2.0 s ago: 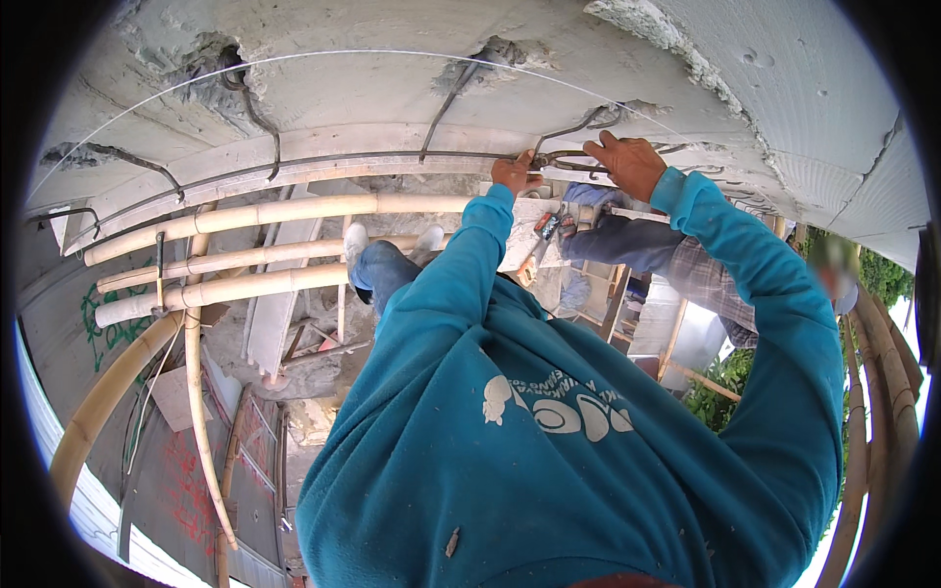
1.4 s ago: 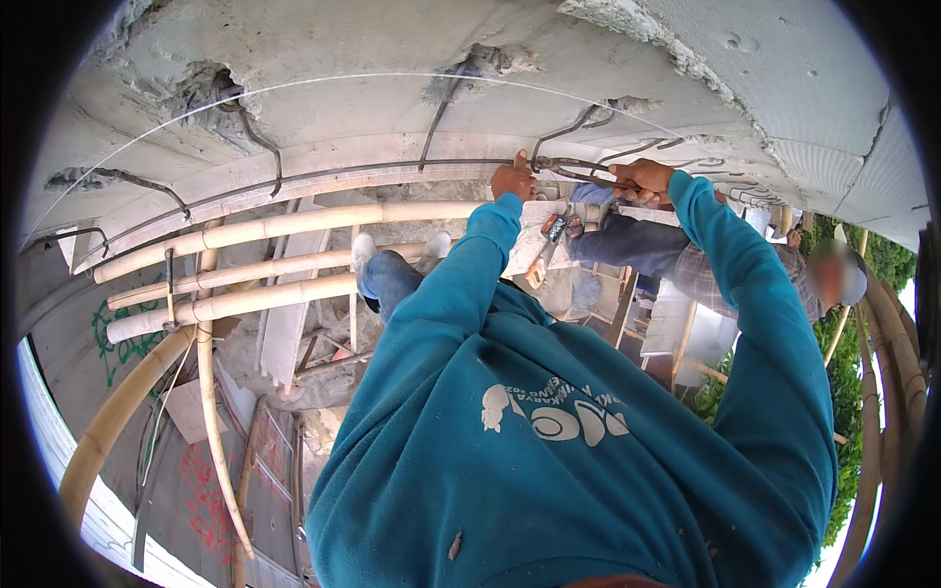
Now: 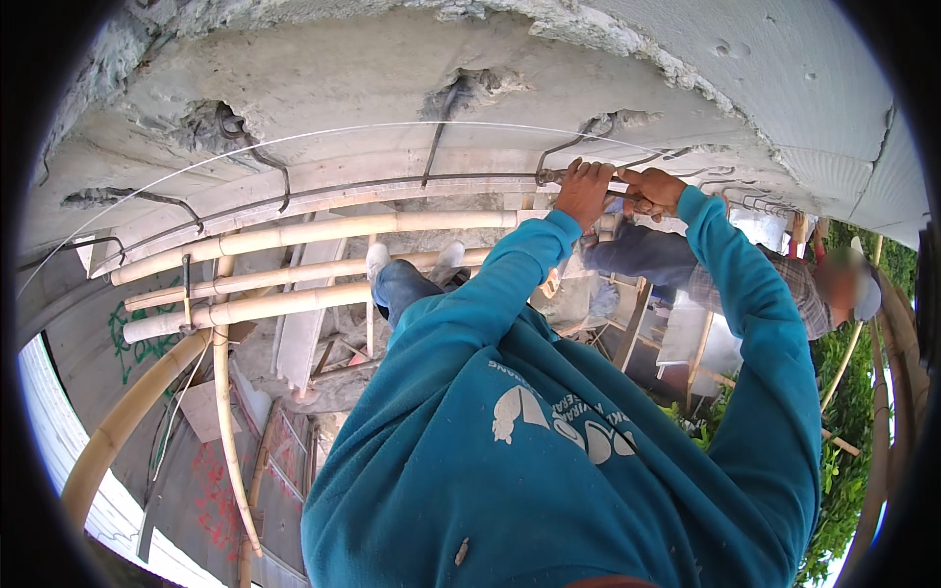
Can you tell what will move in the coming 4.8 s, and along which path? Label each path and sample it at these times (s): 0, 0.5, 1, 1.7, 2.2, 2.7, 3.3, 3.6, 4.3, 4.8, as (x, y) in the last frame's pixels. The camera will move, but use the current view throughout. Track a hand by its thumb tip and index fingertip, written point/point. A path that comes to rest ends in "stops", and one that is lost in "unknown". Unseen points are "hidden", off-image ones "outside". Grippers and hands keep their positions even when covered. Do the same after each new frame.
long steel pincer pliers: (591, 181) (592, 185) (597, 186) (578, 206) (538, 300) (502, 344) (528, 344) (603, 350) (566, 351) (583, 328)
left hand: (609, 192)/(610, 172) (602, 196)/(604, 172) (601, 197)/(608, 174) (585, 231)/(613, 198) (488, 190)/(493, 166) (487, 185)/(479, 166) (512, 168)/(496, 161) (517, 158)/(500, 145) (575, 172)/(579, 161) (597, 184)/(579, 155)
right hand: (620, 175)/(630, 206) (611, 180)/(624, 214) (615, 185)/(620, 199) (605, 232)/(585, 246) (537, 316)/(518, 309) (499, 356)/(484, 341) (519, 359)/(506, 345) (580, 362)/(575, 349) (559, 353)/(544, 349) (577, 333)/(560, 331)

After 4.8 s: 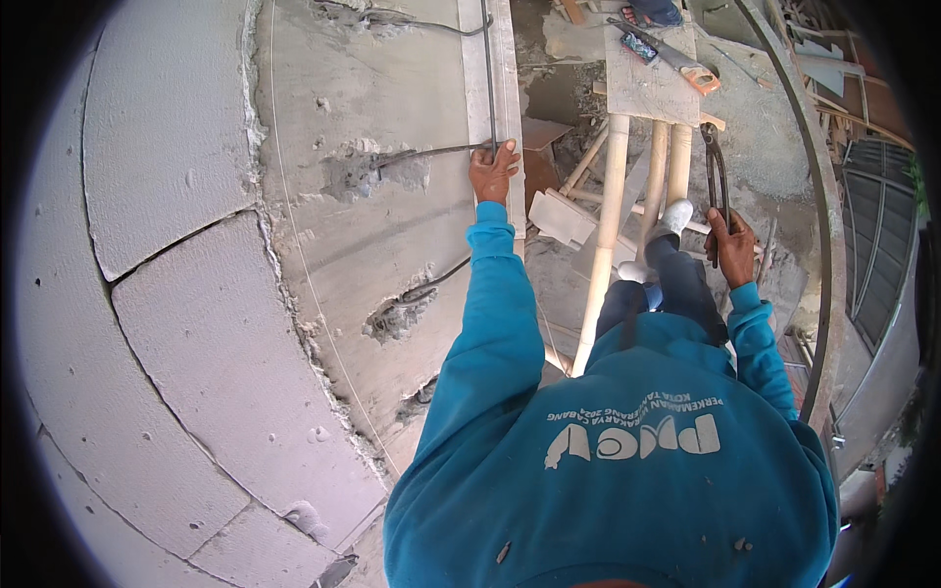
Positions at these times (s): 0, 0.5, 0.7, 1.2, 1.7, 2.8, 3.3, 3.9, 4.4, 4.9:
long steel pincer pliers: (716, 184) (720, 195) (723, 197) (742, 206) (726, 212) (676, 92) (645, 70) (705, 137) (682, 119) (721, 143)
left hand: (511, 146)/(490, 148) (510, 145)/(482, 151) (511, 148)/(474, 162) (516, 148)/(493, 165) (508, 148)/(483, 164) (480, 175)/(464, 198) (484, 174)/(480, 196) (499, 171)/(482, 185) stops
right hand: (712, 211)/(709, 220) (714, 218)/(713, 229) (718, 223)/(716, 234) (736, 229)/(732, 238) (719, 228)/(718, 240) (663, 106)/(666, 109) (633, 85)/(633, 85) (687, 150)/(691, 147) (678, 139)/(681, 136) (712, 165)/(716, 158)

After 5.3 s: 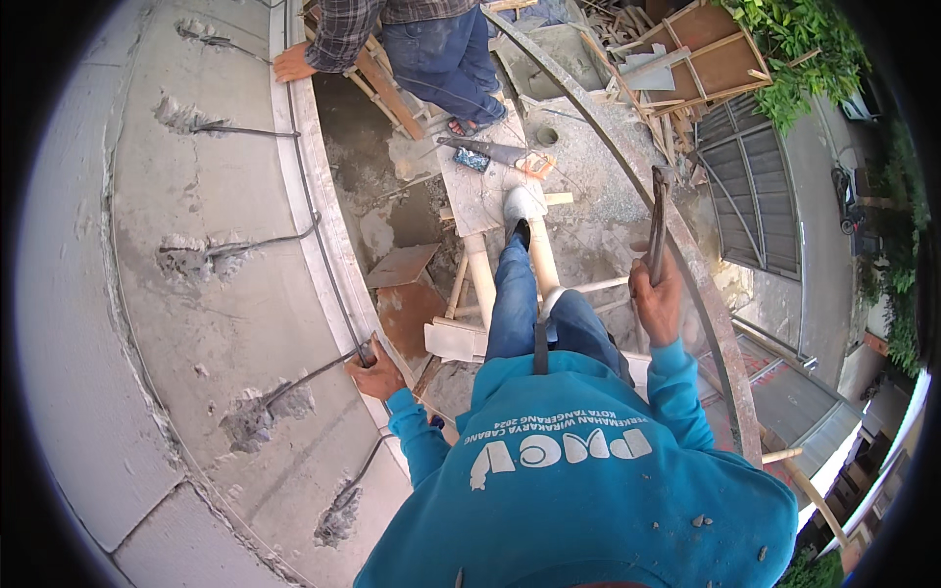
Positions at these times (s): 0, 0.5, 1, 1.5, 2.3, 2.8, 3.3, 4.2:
long steel pincer pliers: (657, 228) (638, 258) (597, 299) (602, 342) (581, 355) (558, 411) (392, 426) (413, 412)
left hand: (375, 336)/(363, 359) (379, 344)/(356, 353) (421, 332)/(436, 323) (379, 371)/(392, 340) (407, 415)/(415, 373) (415, 468)/(438, 452) (442, 516)/(457, 503) (419, 504)/(437, 484)
right hand: (637, 267)/(634, 253) (616, 303)/(611, 299) (589, 358)/(585, 353) (604, 399)/(601, 392) (573, 408)/(572, 402) (542, 444)/(537, 417) (389, 462)/(389, 447) (396, 430)/(403, 414)

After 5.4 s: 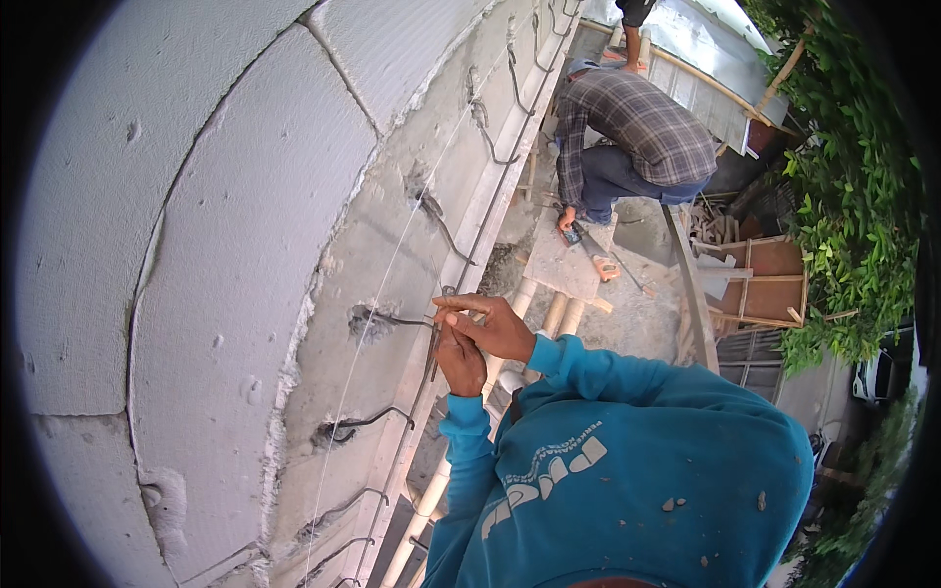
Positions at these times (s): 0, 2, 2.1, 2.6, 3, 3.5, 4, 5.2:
left hand: (455, 320)/(462, 311) (490, 265)/(460, 265) (492, 268)/(457, 268) (493, 263)/(463, 259) (478, 273)/(459, 263) (470, 275)/(459, 268) (464, 280)/(461, 277) (479, 256)/(471, 263)
right hand: (454, 314)/(442, 303) (487, 215)/(475, 219) (492, 228)/(481, 233) (471, 250)/(472, 247) (470, 256)/(470, 251) (467, 254)/(467, 255) (471, 257)/(465, 259) (482, 255)/(470, 246)

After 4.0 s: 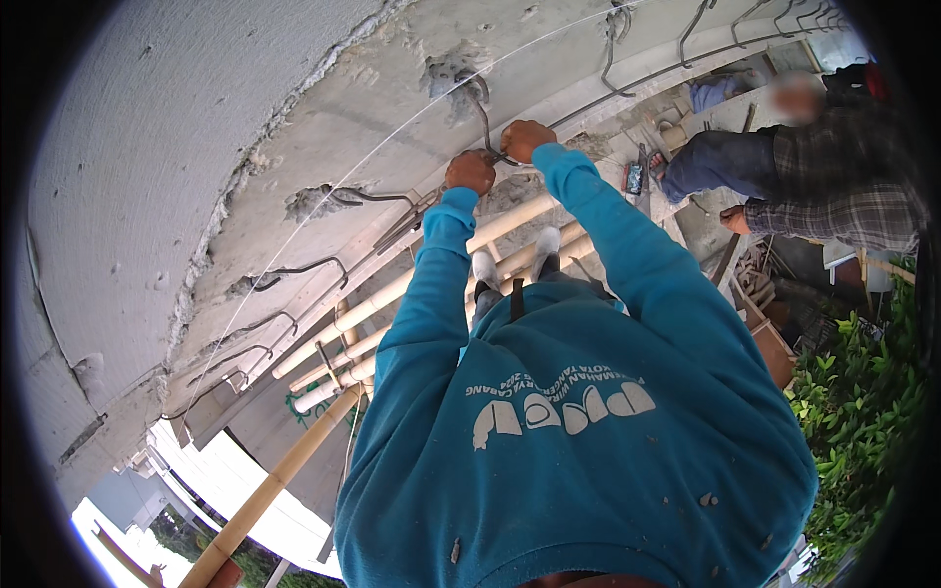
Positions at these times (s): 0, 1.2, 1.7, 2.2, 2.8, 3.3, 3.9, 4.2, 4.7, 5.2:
left hand: (490, 165)/(491, 159) (522, 154)/(510, 154) (499, 153)/(500, 153) (517, 155)/(520, 153) (426, 322)/(431, 317) (426, 367)/(428, 364) (380, 377)/(377, 379) (371, 372)/(367, 379) (361, 378)/(360, 385) (360, 377)/(360, 382)
right hand: (514, 148)/(508, 145) (525, 157)/(519, 139) (518, 164)/(520, 152) (524, 158)/(523, 142) (546, 150)/(537, 124) (563, 138)/(548, 103) (426, 301)/(418, 300) (350, 336)/(340, 334) (334, 343)/(326, 346) (344, 350)/(340, 348)

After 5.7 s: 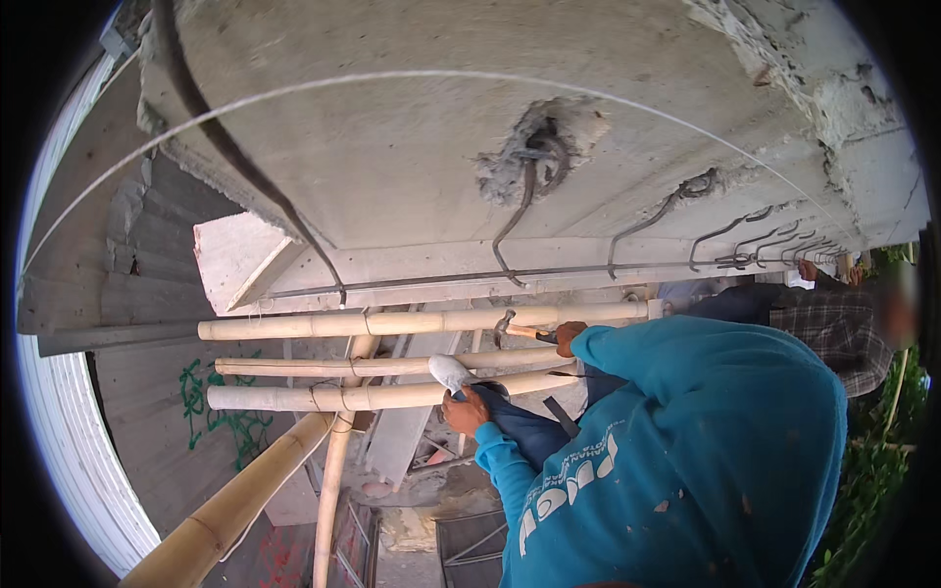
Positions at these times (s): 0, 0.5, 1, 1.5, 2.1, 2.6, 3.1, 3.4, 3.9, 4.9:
claw hammer with yellow and black handle: (532, 334) (659, 341) (727, 352) (789, 300) hidden hidden hidden hidden hidden hidden
left hand: (464, 385)/(446, 392) (473, 365)/(457, 362) (598, 325)/(587, 317) (723, 257)/(719, 247) (721, 232)/(703, 235) (749, 265)/(747, 256) (734, 265)/(733, 257) (735, 256)/(730, 254) stops
right hand: (563, 349)/(563, 344) (653, 348)/(652, 361) (718, 353)/(710, 363) (749, 313)/(741, 311) (743, 273)/(745, 257) (739, 269)/(734, 256) (740, 272)/(737, 260) stops

